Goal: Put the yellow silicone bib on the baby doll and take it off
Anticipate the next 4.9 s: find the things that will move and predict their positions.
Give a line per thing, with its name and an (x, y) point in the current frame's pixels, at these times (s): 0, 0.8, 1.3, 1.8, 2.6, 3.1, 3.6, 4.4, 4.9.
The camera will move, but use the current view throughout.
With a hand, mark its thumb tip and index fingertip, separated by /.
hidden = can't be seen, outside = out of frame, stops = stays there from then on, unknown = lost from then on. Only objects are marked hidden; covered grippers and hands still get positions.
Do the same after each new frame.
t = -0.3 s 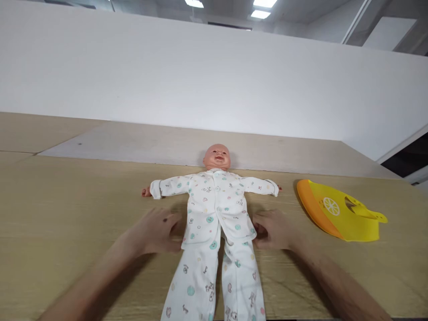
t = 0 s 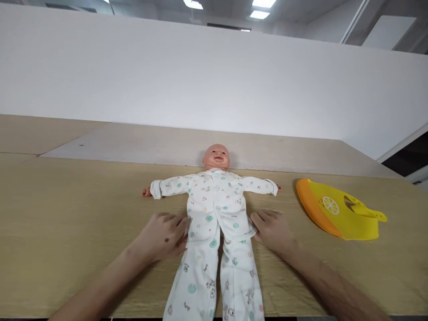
left hand: (184, 233)/(184, 231) (188, 242)/(192, 249) (190, 244)/(194, 250) (194, 251)/(196, 254) (185, 191)/(187, 177) (188, 178)/(189, 173) (183, 183)/(187, 171) (177, 188)/(180, 176) (185, 187)/(188, 185)
right hand: (254, 222)/(256, 225) (249, 231)/(249, 235) (252, 236)/(247, 235) (245, 242)/(246, 248) (246, 192)/(247, 178) (243, 178)/(240, 174) (250, 184)/(246, 174) (263, 183)/(258, 175) (250, 190)/(247, 181)

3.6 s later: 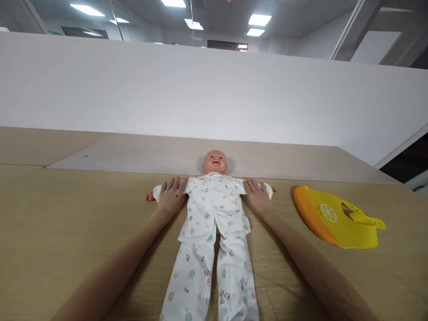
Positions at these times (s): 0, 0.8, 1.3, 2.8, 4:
left hand: (183, 192)/(187, 180) (177, 197)/(179, 185) (184, 197)/(187, 195) (187, 199)/(187, 203) (186, 216)/(182, 224)
right hand: (248, 193)/(244, 183) (261, 192)/(256, 183) (248, 199)/(245, 190) (242, 199)/(242, 197) (252, 219)/(254, 222)

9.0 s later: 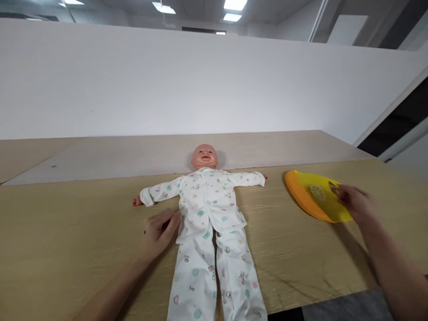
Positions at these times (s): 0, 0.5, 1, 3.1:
yellow silicone bib with orange pocket: (320, 196) (320, 197) hidden (208, 184)
left hand: (178, 216)/(169, 233) (183, 215)/(173, 231) (181, 212)/(174, 229) (187, 167)/(187, 167)
right hand: (338, 188)/(339, 189) (341, 199)/(351, 207) unknown

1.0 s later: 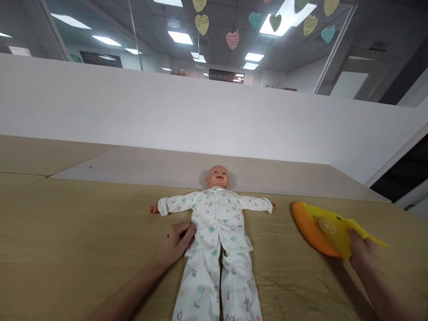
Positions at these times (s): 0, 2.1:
left hand: (194, 225)/(185, 241) (204, 184)/(203, 184)

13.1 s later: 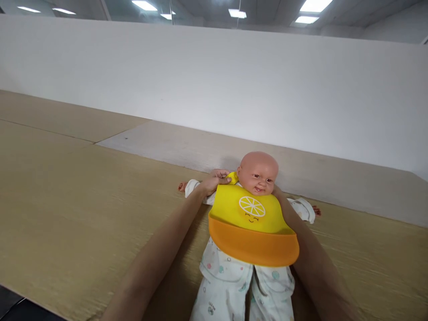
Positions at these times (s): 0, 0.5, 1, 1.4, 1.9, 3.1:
left hand: (235, 182)/(233, 181) (235, 177)/(234, 176) (232, 179)/(232, 167) (236, 177)/(235, 168) (237, 176)/(236, 166) (234, 172)/(234, 165)

